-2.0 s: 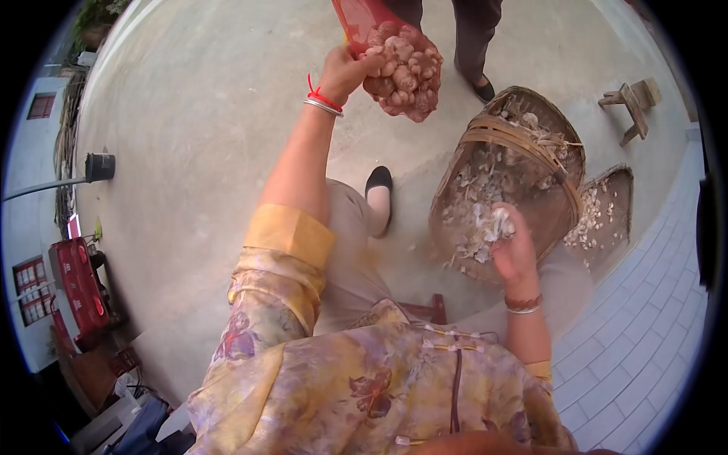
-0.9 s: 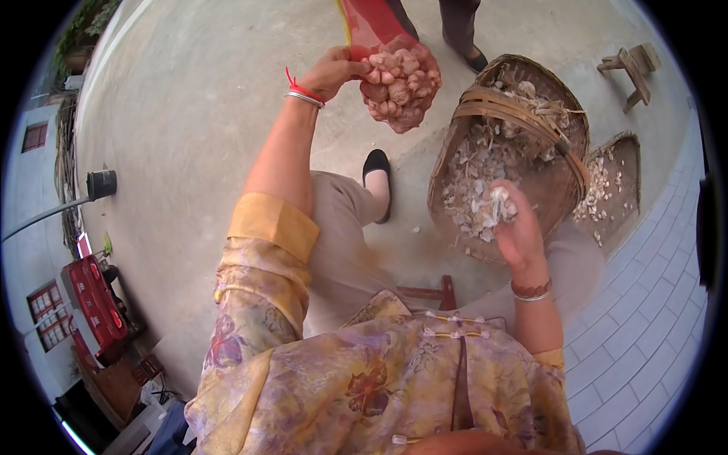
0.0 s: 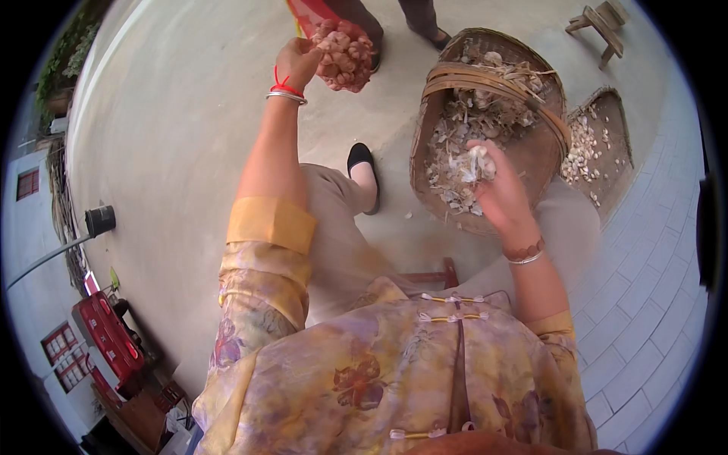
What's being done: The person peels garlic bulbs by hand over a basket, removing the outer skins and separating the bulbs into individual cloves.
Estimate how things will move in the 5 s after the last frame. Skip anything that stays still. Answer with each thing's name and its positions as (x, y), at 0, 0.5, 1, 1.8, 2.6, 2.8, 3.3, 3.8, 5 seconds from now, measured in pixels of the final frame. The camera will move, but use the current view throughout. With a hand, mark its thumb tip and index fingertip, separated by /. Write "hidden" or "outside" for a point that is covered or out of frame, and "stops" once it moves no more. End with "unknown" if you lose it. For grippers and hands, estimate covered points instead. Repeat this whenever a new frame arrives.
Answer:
red mesh bag of garlic: (340, 51) (464, 4) stops
white garlic bulb: (478, 165) (485, 150) (505, 152) (517, 151) (538, 155) (539, 156) (523, 148) (520, 149) (523, 160)
left hand: (321, 45)/(310, 43) (498, 162)/(485, 128) (501, 137)/(500, 137) (522, 152)/(518, 141) (488, 111)/(509, 130) (509, 132)/(513, 136) (526, 153)/(518, 141) (526, 151)/(515, 150) (518, 136)/(513, 148)
right hand: (489, 146)/(472, 146) (500, 143)/(484, 135) (523, 149)/(503, 140) (530, 153)/(518, 138) (561, 148)/(539, 137) (559, 150)/(540, 138) (538, 150)/(525, 139) (528, 148)/(517, 143) (528, 150)/(519, 146)

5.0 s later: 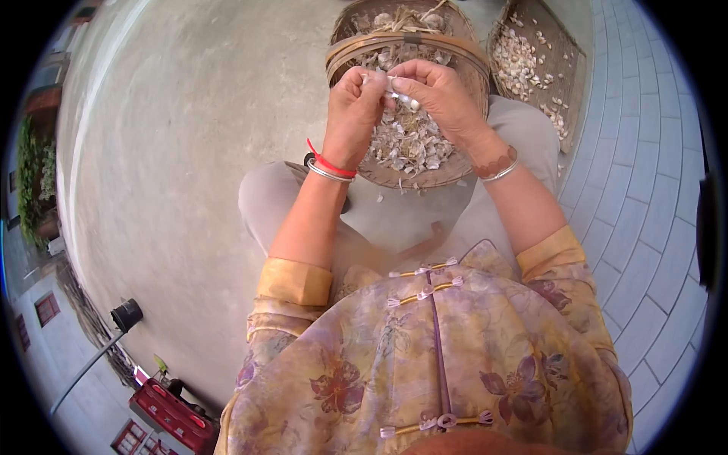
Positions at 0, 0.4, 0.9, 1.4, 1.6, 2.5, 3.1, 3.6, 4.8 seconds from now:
white garlic bulb: (398, 91) (408, 81) (395, 91) (395, 118) (391, 151) (396, 157) (399, 161) (392, 154) (387, 158)
left hand: (378, 72)/(383, 86) (374, 88)/(359, 68) (388, 90)/(385, 103) (332, 76)/(355, 74) (332, 75)/(370, 74) (439, 54)/(448, 60) (408, 168)/(400, 150) (388, 155)/(392, 150) (362, 144)/(378, 149)
right hand: (394, 78)/(389, 81) (405, 67)/(397, 67) (394, 88)/(390, 88) (395, 130)/(389, 122) (396, 161)/(390, 154) (401, 146)/(403, 144) (399, 124)/(377, 120) (391, 147)/(389, 138) (386, 144)/(379, 137)

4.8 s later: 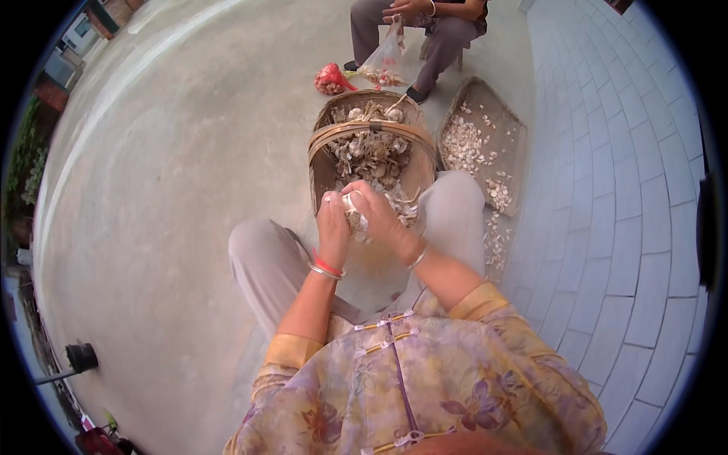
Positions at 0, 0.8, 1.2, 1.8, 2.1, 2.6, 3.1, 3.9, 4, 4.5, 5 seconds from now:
white garlic bulb: (353, 207) (372, 183) (354, 199) (356, 196) (356, 197) (358, 197) (355, 203) (351, 206) (353, 202) stops
left hand: (336, 195)/(347, 202) (338, 196)/(341, 194) (346, 195)/(350, 193) (353, 203)/(349, 191) (353, 206)/(348, 193) (355, 205)/(351, 193) (355, 209)/(351, 201) (348, 205)/(349, 208) (349, 202)/(350, 206) (352, 197)/(349, 198) (354, 198)/(354, 201)
right hand: (352, 193)/(348, 193) (365, 183)/(363, 179) (352, 205)/(348, 190) (362, 185)/(352, 189) (362, 186)/(351, 194) (363, 184)/(353, 193) (359, 189)/(353, 195) (355, 198)/(356, 199) (355, 198)/(355, 199) (359, 191)/(354, 191) (362, 196)/(353, 195)

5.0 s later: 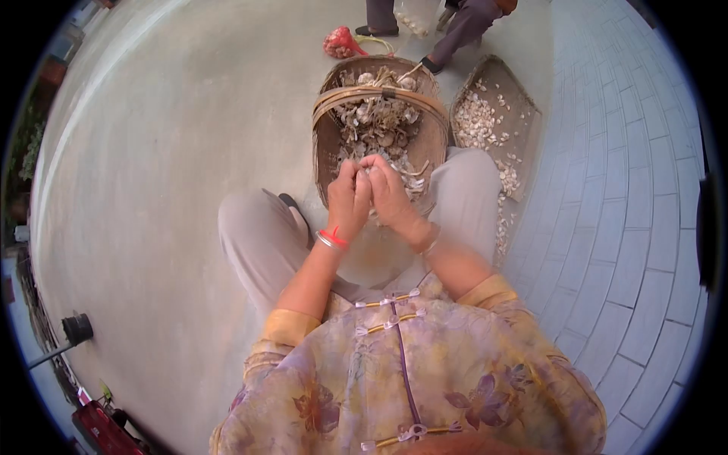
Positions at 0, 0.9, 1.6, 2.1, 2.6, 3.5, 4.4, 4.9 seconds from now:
white garlic bulb: (365, 171) (394, 175) (366, 163) (363, 170) (352, 163) (347, 163) hidden hidden
left hand: (362, 169)/(362, 172) (332, 153)/(351, 157) (359, 162)/(360, 166) (353, 163)/(360, 170) (338, 157)/(348, 163) (337, 159)/(346, 164) (357, 164)/(359, 171) (355, 164)/(359, 173)
right hand: (371, 168)/(361, 166) (393, 146)/(386, 151) (371, 165)/(367, 164) (370, 171)/(369, 165) (369, 174)/(370, 169) (368, 189)/(368, 182) (366, 167)/(365, 165) (368, 171)/(366, 171)

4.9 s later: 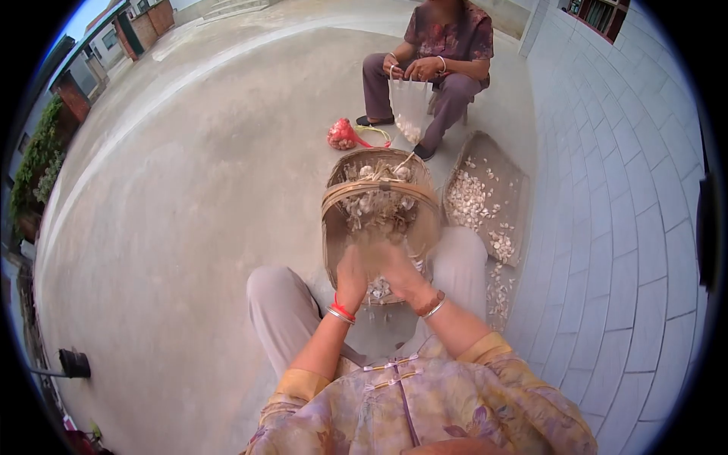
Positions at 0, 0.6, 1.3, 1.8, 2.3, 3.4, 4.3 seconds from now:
white garlic bulb: hidden (381, 242) (383, 274) (385, 259) (387, 241) (373, 241) (377, 252)
left hand: (358, 249)/(362, 257) (332, 240)/(353, 232) (357, 250)/(364, 251) (454, 160)/(451, 172) (379, 228)/(384, 228) (370, 241)/(367, 252) (372, 246)/(368, 260)
right hand: (369, 254)/(367, 254) (383, 238)/(375, 236) (386, 284)/(388, 283) (396, 295)/(388, 293) (388, 246)/(386, 240) (377, 239)/(371, 240) (381, 242)/(374, 249)

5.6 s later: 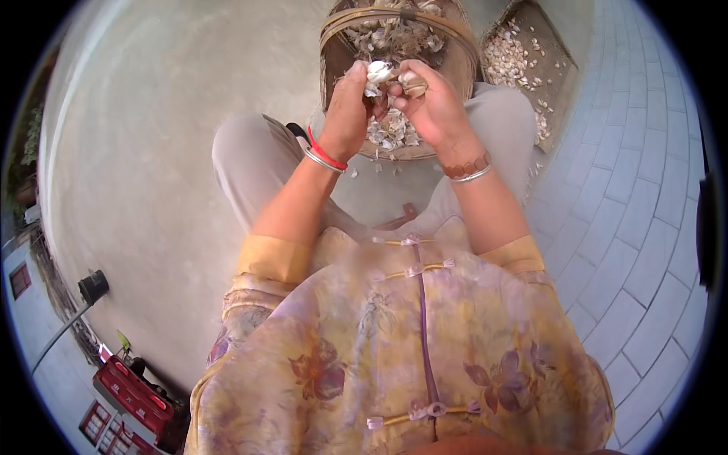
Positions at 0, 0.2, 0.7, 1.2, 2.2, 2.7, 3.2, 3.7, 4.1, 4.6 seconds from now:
white garlic bulb: (407, 82) (411, 91) (391, 75) (379, 82) (386, 89) (379, 79) (387, 80) (406, 101) (521, 141) hidden
left hand: (360, 64)/(384, 89) (369, 67)/(372, 77) (390, 75)/(382, 85) (364, 64)/(378, 81) (379, 80)/(386, 85) (370, 73)/(380, 80) (385, 80)/(383, 78) (408, 112)/(401, 90) (414, 116)/(414, 104) (390, 102)/(390, 104)
right hand: (420, 57)/(401, 66) (418, 58)/(401, 76) (393, 72)/(393, 74) (388, 74)/(382, 76) (389, 77)/(381, 78) (391, 78)/(385, 72) (394, 77)/(386, 80) (406, 91)/(394, 96) (527, 133)/(520, 127) (539, 205)/(539, 205)

